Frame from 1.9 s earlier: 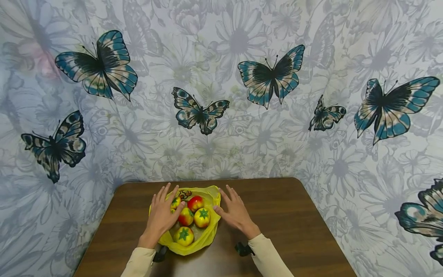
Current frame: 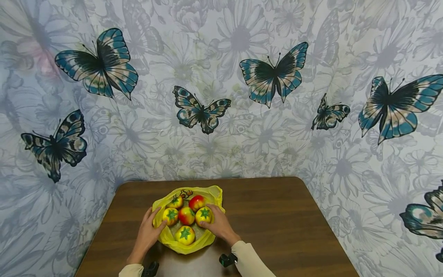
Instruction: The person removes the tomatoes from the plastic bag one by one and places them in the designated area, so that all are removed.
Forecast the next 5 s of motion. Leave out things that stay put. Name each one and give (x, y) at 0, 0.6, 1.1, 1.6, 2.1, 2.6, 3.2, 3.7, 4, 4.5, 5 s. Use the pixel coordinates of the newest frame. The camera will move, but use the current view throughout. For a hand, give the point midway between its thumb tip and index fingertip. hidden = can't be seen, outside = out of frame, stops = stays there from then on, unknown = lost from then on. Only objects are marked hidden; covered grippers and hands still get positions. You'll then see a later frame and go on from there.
yellow-red tomato: (204, 216) (204, 216) (204, 217) (204, 216) (201, 214) (202, 210) (214, 204) (225, 200) (229, 198) (235, 199) (237, 199)
right hand: (202, 215) (202, 216) (203, 217) (202, 217) (201, 215) (202, 212) (212, 205) (224, 199) (229, 199) (234, 198) (236, 199)

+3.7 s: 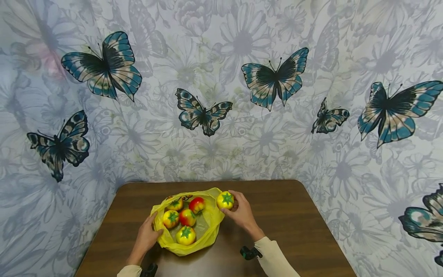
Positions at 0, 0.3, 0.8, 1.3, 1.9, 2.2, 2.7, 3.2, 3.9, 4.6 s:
yellow-red tomato: (226, 201) (230, 200) (235, 200) (237, 201) (241, 202) stops
right hand: (225, 201) (230, 200) (235, 200) (237, 201) (240, 202) (241, 202) (242, 201) (244, 196) (237, 195) (225, 203)

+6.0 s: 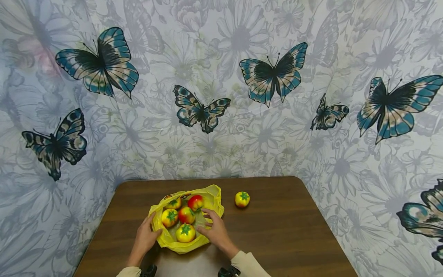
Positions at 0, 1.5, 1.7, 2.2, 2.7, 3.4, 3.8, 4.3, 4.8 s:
yellow-red tomato: (186, 233) (185, 234) (185, 234) (184, 235) (186, 233) (184, 228) (188, 223) (195, 218) (204, 215)
right hand: (198, 220) (183, 232) (182, 234) (181, 237) (183, 235) (182, 229) (185, 224) (193, 218) (203, 215)

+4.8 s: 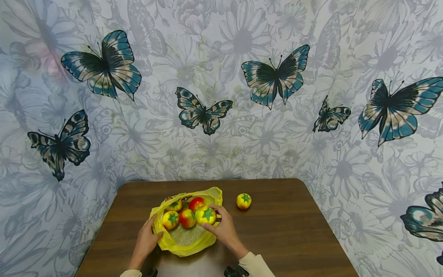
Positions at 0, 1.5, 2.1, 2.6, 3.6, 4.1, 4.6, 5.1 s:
yellow-red tomato: (206, 216) (238, 204) (248, 204) (253, 203) (260, 203) stops
right hand: (204, 216) (238, 204) (248, 204) (254, 203) (261, 203) stops

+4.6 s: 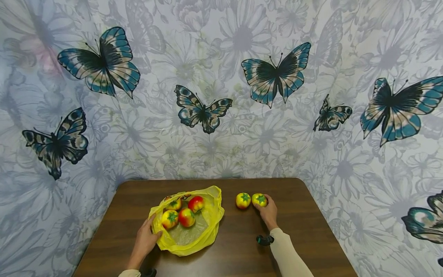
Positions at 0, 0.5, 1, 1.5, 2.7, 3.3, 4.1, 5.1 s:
right hand: (261, 201) (260, 201) (262, 195) (257, 190) (232, 198) (214, 209) (198, 215) (189, 215)

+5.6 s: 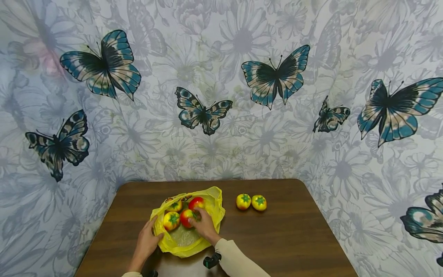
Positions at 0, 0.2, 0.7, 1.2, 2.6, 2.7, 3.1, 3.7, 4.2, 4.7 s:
yellow-red tomato: (189, 219) (189, 218) (189, 219) (188, 222) (190, 217) (191, 217) (196, 213) (206, 208) (217, 206) (229, 204)
right hand: (190, 215) (190, 216) (188, 219) (187, 222) (186, 217) (187, 216) (192, 212) (203, 207) (214, 205) (226, 203)

